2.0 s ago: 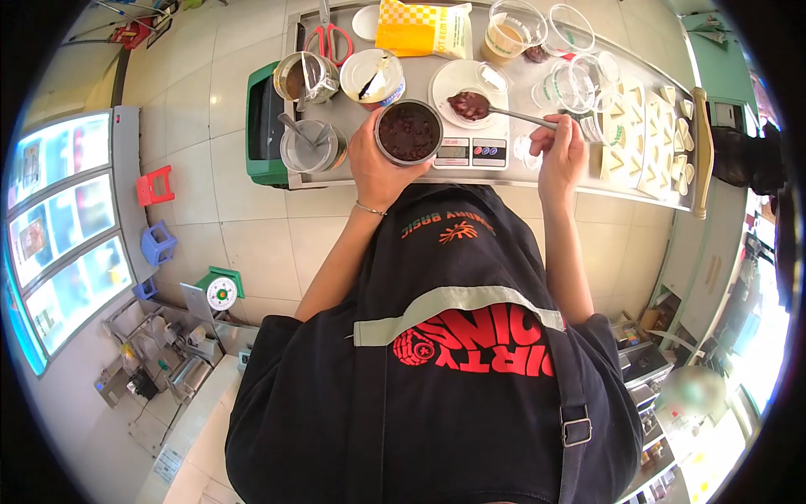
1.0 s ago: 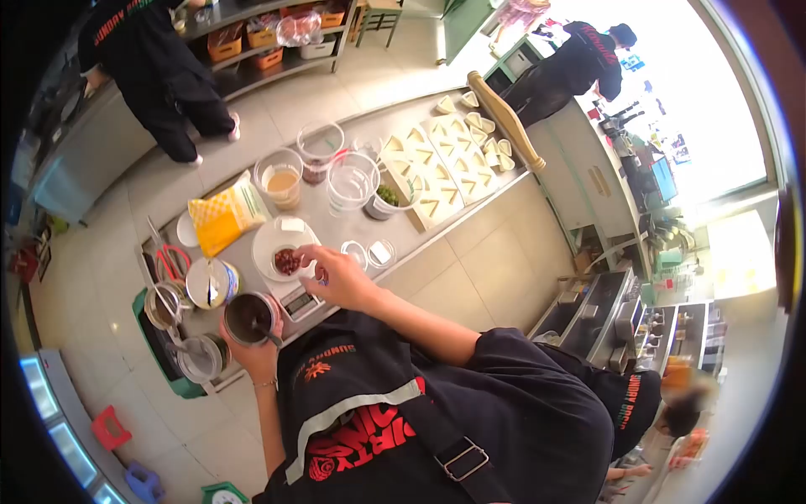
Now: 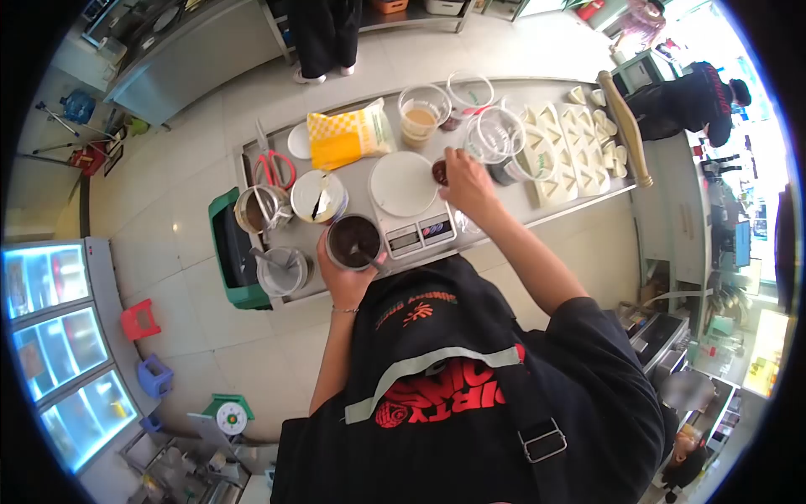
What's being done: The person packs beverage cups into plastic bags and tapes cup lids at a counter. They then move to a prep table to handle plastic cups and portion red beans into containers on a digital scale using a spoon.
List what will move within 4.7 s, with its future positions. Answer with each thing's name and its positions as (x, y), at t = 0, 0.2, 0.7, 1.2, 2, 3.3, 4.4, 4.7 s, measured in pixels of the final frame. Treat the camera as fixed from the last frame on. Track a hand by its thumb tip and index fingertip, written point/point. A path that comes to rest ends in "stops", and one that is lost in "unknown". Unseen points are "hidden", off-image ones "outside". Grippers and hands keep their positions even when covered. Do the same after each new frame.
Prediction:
long metal spoon: (369, 258) (370, 259) (370, 258) (369, 257) (362, 265) (399, 226) (424, 174) (430, 168)
small clear portion cup with hinged lid: (463, 223) (463, 223) (473, 218) (398, 185) (390, 175) stops
right hand: (444, 190)/(448, 158) (451, 187)/(456, 163) (471, 212)/(461, 203) (394, 173)/(386, 164) (379, 287)/(369, 270) (436, 201)/(427, 215) (443, 187)/(435, 176) (451, 172)/(446, 168)

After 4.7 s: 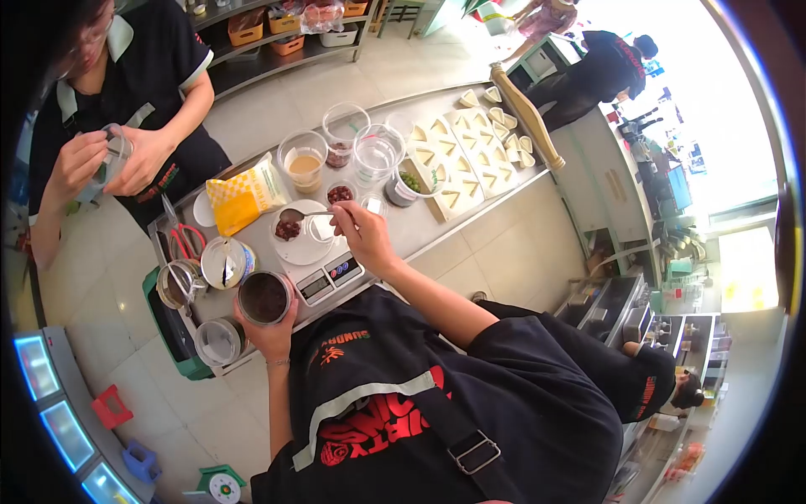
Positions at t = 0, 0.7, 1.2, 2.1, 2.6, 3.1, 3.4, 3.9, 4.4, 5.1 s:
long metal spoon: (316, 214) (302, 249) (282, 300) (289, 273) (302, 244) (312, 211) (309, 224) (260, 277) stops
small clear portion cup with hinged lid: (288, 228) (288, 228) (288, 228) (288, 228) (288, 228) (288, 228) (288, 228) (288, 228) (253, 218) (353, 246)
left hand: (292, 301)/(237, 291) (298, 302)/(240, 291) (299, 305)/(243, 293) (297, 302)/(241, 291) (297, 304)/(239, 293) (297, 302)/(239, 294) (295, 301)/(239, 293) (297, 302)/(240, 293) (294, 303)/(236, 295) (327, 346)/(317, 324)
right hand: (337, 213)/(332, 210) (341, 224)/(330, 235) (298, 303)/(289, 299) (311, 234)/(307, 252) (336, 209)/(326, 223) (341, 196)/(331, 202) (352, 198)/(336, 209) (297, 250)/(277, 207) (258, 235)/(231, 200) (353, 264)/(343, 219)

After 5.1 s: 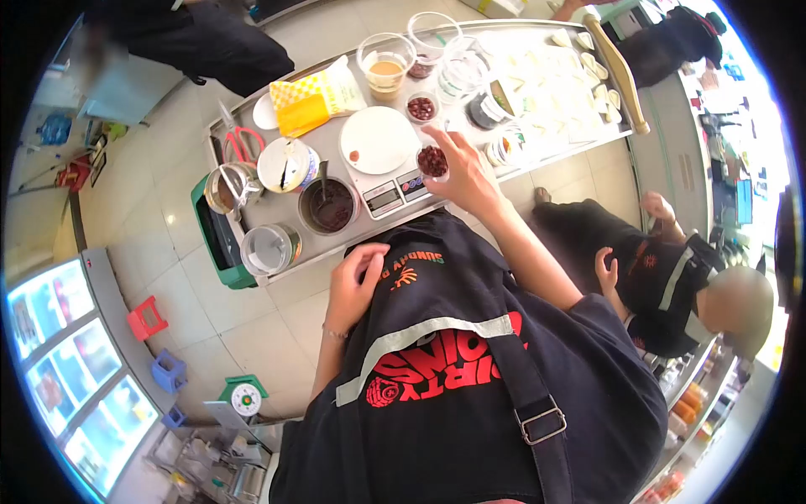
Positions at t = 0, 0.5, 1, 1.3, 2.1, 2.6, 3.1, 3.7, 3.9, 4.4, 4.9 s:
small clear portion cup with hinged lid: (421, 107) (421, 107) (421, 107) (421, 107) (421, 107) (421, 107) (435, 115) (449, 151) (464, 165) (478, 214) (481, 162)
small clear portion cup with hinged lid: (432, 161) (443, 203) (465, 200) (462, 198) (458, 163) (460, 163) (474, 157) (477, 160) stops
left hand: (387, 266)/(379, 240) (421, 163)/(461, 178) (447, 166)/(479, 178) (442, 165)/(469, 177) (453, 176)/(461, 146) (437, 152)/(449, 129) (439, 128)/(434, 92) (465, 167)/(464, 101) (486, 188)/(472, 105) (484, 229)/(496, 175) (479, 177)/(481, 148)
right hand: (430, 180)/(427, 129) (448, 233)/(446, 171) (493, 211)/(486, 183) (455, 203)/(462, 175) (462, 167)/(465, 143) (453, 175)/(464, 142) (451, 172)/(448, 160) (481, 142)/(465, 129) (470, 152)/(462, 138) (466, 211)/(457, 200) (490, 187)/(485, 175)

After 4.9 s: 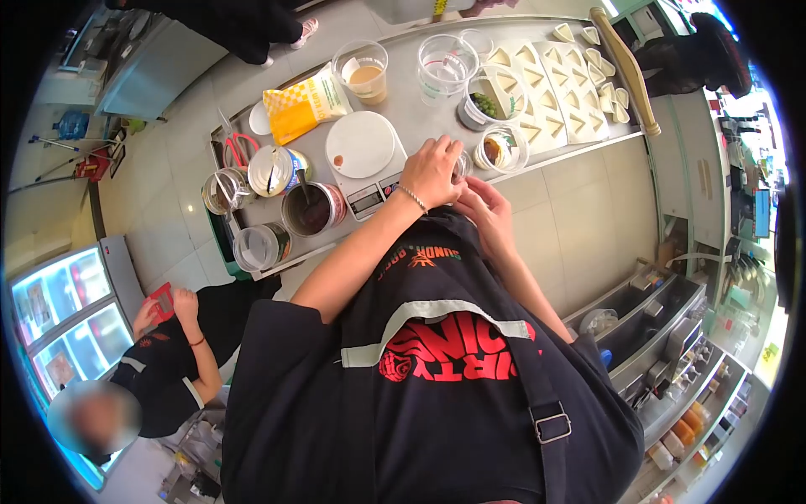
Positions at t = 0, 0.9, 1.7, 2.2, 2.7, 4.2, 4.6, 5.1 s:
small clear portion cup with hinged lid: (460, 164) hidden (544, 146) (521, 31) (487, 24) stops
small clear portion cup with hinged lid: (462, 171) hidden (554, 145) (524, 32) (491, 28) hidden hidden hidden
clear plastic cup of milk tea: (364, 74) (364, 74) (364, 74) (364, 74) (364, 74) (352, 128) (341, 132) (341, 132)
left hand: (457, 179)/(460, 150) (456, 175)/(455, 144) (543, 162)/(572, 108) (485, 109)/(465, 71) (457, 167)/(460, 134) (369, 213)/(349, 202) (331, 240)/(317, 244) (334, 217)/(283, 214)
right hand: (467, 190)/(465, 177) (458, 182)/(460, 163) (541, 159)/(537, 110) (530, 27)/(526, 23) (497, 21)/(499, 28) (362, 144)/(312, 109) (382, 141)/(363, 105) (407, 223)/(401, 206)

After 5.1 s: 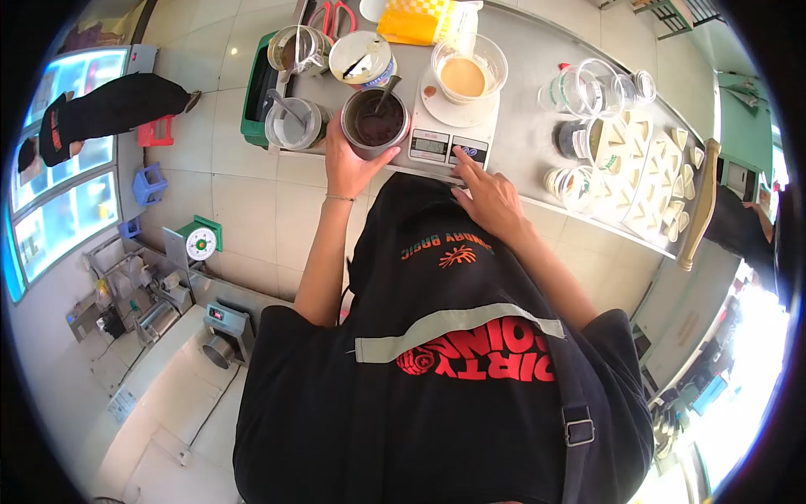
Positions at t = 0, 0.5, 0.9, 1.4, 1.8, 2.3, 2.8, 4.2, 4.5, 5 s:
open can of red beans: (375, 121) (377, 125) (378, 134) (378, 133) (377, 140) (376, 148) (383, 137) (388, 113) (385, 113) (390, 125)
long metal spoon: (387, 93) (387, 99) (389, 108) (389, 109) (389, 117) (371, 156) (406, 155) (511, 83) (508, 80) (414, 140)
left hand: (394, 143)/(346, 108) (396, 150)/(359, 98) (390, 164)/(362, 107) (391, 161)/(360, 109) (387, 168)/(359, 110) (388, 169)/(358, 114) (389, 165)/(362, 105) (393, 150)/(362, 86) (395, 147)/(362, 87) (393, 159)/(364, 94)
right hand: (457, 193)/(462, 175) (445, 178)/(448, 158) (445, 175)/(453, 149) (453, 179)/(474, 154) (421, 150)/(434, 134) (384, 179)/(379, 164) (444, 158)/(428, 159) (551, 99)/(533, 90) (543, 101)/(529, 93) (476, 145)/(464, 136)

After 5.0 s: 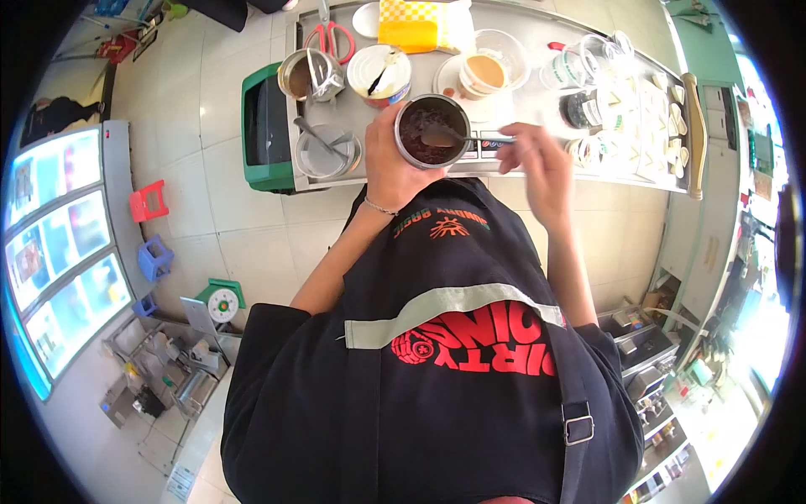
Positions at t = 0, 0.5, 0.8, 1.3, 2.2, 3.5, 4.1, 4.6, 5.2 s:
open can of red beans: (432, 131) (438, 149) (434, 155) (434, 156) (430, 164) (436, 126) (415, 114) (416, 117) (406, 130)
long metal spoon: (474, 139) (472, 168) (465, 176) (460, 175) (445, 197) (550, 66) (534, 56) (482, 80) (425, 112)
left hand: (440, 164)/(405, 104) (441, 176)/(408, 122) (438, 184)/(405, 128) (439, 182)/(405, 129) (446, 185)/(407, 133) (450, 155)/(411, 96) (435, 144)/(392, 90) (444, 140)/(393, 94) (435, 159)/(376, 108)
right hand: (536, 132)/(518, 126) (481, 82)/(486, 10) (491, 91)/(447, 18) (471, 194)/(466, 157) (473, 218)/(465, 208) (604, 75)/(581, 71) (593, 66)/(575, 67) (485, 167)/(485, 123) (611, 74)/(606, 47)

